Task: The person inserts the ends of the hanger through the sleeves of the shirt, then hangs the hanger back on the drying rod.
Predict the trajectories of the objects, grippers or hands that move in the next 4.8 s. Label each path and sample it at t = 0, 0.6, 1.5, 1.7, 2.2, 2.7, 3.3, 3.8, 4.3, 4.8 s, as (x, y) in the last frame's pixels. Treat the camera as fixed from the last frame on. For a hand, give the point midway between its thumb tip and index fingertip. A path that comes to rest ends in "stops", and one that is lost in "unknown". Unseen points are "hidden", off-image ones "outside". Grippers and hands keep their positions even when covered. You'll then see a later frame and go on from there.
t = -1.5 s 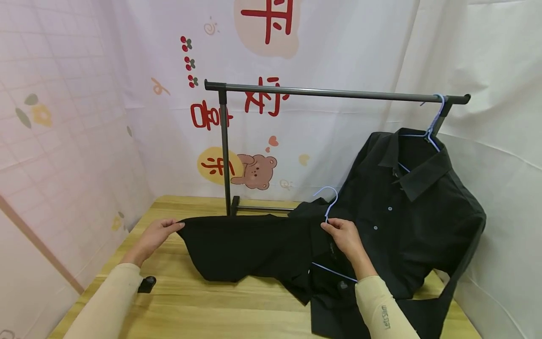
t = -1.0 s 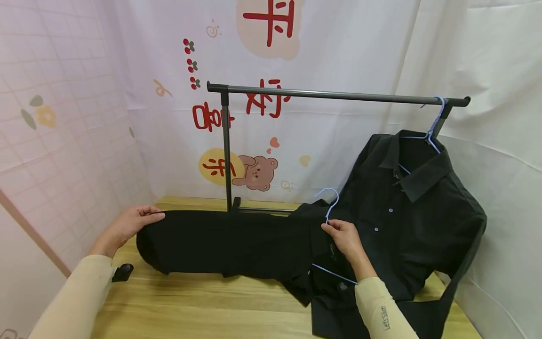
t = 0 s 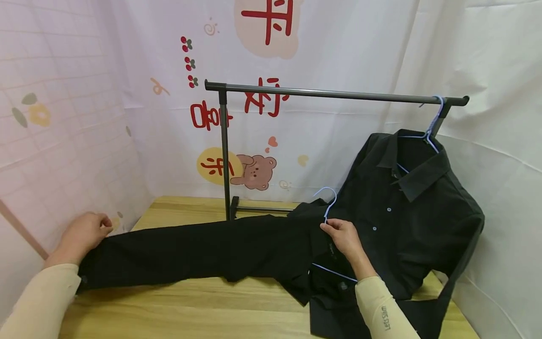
black button-up shirt: (263, 249) (264, 249) (270, 261) (271, 262) (264, 252) (267, 246) (270, 246) stops
light blue wire hanger: (325, 224) (320, 224) (293, 231) (292, 232) (270, 218) (269, 206) (276, 206) (275, 205) (272, 206) (265, 210)
left hand: (111, 230) (209, 219) (286, 230) (284, 232) (261, 216) (260, 209) (269, 210) (269, 210) (266, 210) (260, 217)
right hand: (324, 225) (318, 225) (292, 230) (293, 233) (326, 234) (319, 233) (313, 236) (312, 241) (325, 232) (339, 221)

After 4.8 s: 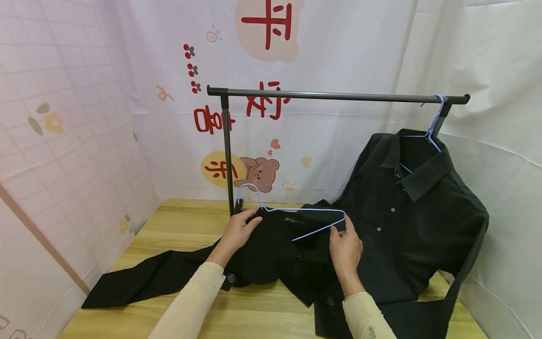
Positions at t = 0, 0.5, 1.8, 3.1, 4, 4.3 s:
light blue wire hanger: (268, 211) (262, 212) (272, 210) (297, 201) (288, 208) (284, 213)
left hand: (262, 218) (257, 219) (269, 217) (236, 214) (244, 206) (265, 215)
right hand: (341, 221) (335, 224) (309, 221) (331, 219) (323, 224) (320, 226)

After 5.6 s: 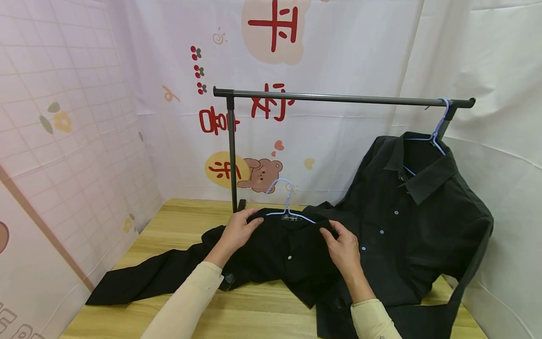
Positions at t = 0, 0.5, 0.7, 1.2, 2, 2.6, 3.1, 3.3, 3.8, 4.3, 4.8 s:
black button-up shirt: (278, 252) (277, 251) (275, 248) (271, 239) (263, 225) (263, 225) (264, 226) (266, 227) (270, 238) (270, 248) (270, 251)
light blue wire hanger: (287, 213) (283, 211) (279, 208) (261, 192) (230, 173) (234, 175) (238, 177) (239, 177) (259, 193) (268, 207) (270, 211)
left hand: (264, 216) (260, 215) (255, 212) (239, 199) (211, 188) (213, 189) (217, 190) (219, 191) (237, 201) (245, 211) (246, 215)
right hand: (324, 227) (325, 227) (329, 226) (328, 232) (371, 216) (357, 217) (317, 268) (311, 271) (329, 211) (312, 231) (311, 236)

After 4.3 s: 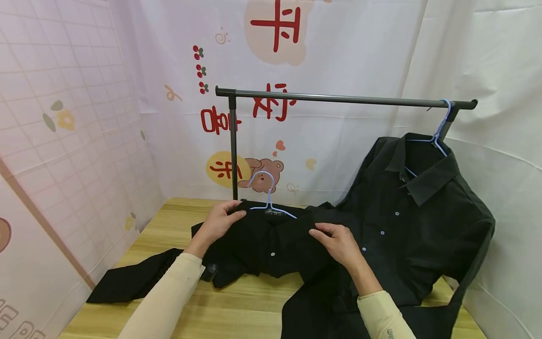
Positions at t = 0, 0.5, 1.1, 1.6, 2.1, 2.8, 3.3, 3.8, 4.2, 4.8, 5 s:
black button-up shirt: (271, 248) (271, 251) (272, 253) (275, 252) (283, 240) (288, 235) (288, 234) (293, 229) (294, 227) (296, 213) (297, 210)
light blue wire hanger: (269, 207) (271, 211) (273, 215) (289, 212) (317, 200) (329, 196) (330, 196) (337, 184) (339, 182) (367, 173) (373, 168)
left hand: (246, 211) (247, 215) (251, 219) (237, 219) (214, 231) (196, 256) (195, 256) (231, 234) (254, 251) (208, 199) (209, 198)
right hand: (312, 231) (312, 236) (313, 244) (327, 244) (347, 237) (355, 241) (356, 242) (360, 230) (361, 229) (384, 223) (388, 220)

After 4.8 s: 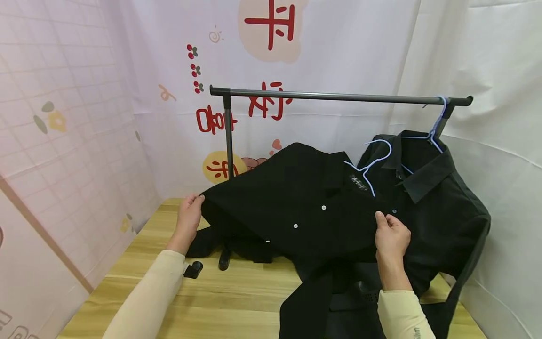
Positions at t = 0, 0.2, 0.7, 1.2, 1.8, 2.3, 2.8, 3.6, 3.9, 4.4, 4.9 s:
black button-up shirt: (293, 213) (294, 209) (297, 220) (289, 225) (299, 234) (300, 233) (296, 229) (300, 229) (297, 223) (292, 235) (292, 234)
light blue wire hanger: (363, 171) (369, 167) (378, 174) (381, 173) (367, 178) (370, 180) (376, 180) (374, 181) (377, 181) (368, 183) (369, 184)
left hand: (204, 199) (205, 199) (198, 234) (172, 216) (241, 280) (238, 271) (176, 238) (202, 246) (187, 232) (264, 278) (291, 338)
right hand: (381, 221) (385, 218) (391, 224) (392, 225) (377, 227) (380, 227) (383, 228) (381, 228) (381, 228) (374, 228) (376, 231)

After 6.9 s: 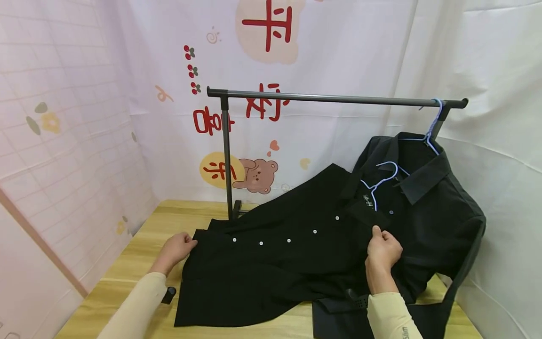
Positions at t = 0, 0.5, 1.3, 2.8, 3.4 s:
black button-up shirt: (288, 247) (288, 246) (288, 247) (286, 232) (270, 216)
light blue wire hanger: (373, 188) (374, 189) (367, 188) (314, 131) (277, 111)
left hand: (193, 246) (216, 227) (223, 186) (231, 185) (231, 185)
right hand: (378, 234) (378, 236) (372, 235) (342, 174) (306, 148)

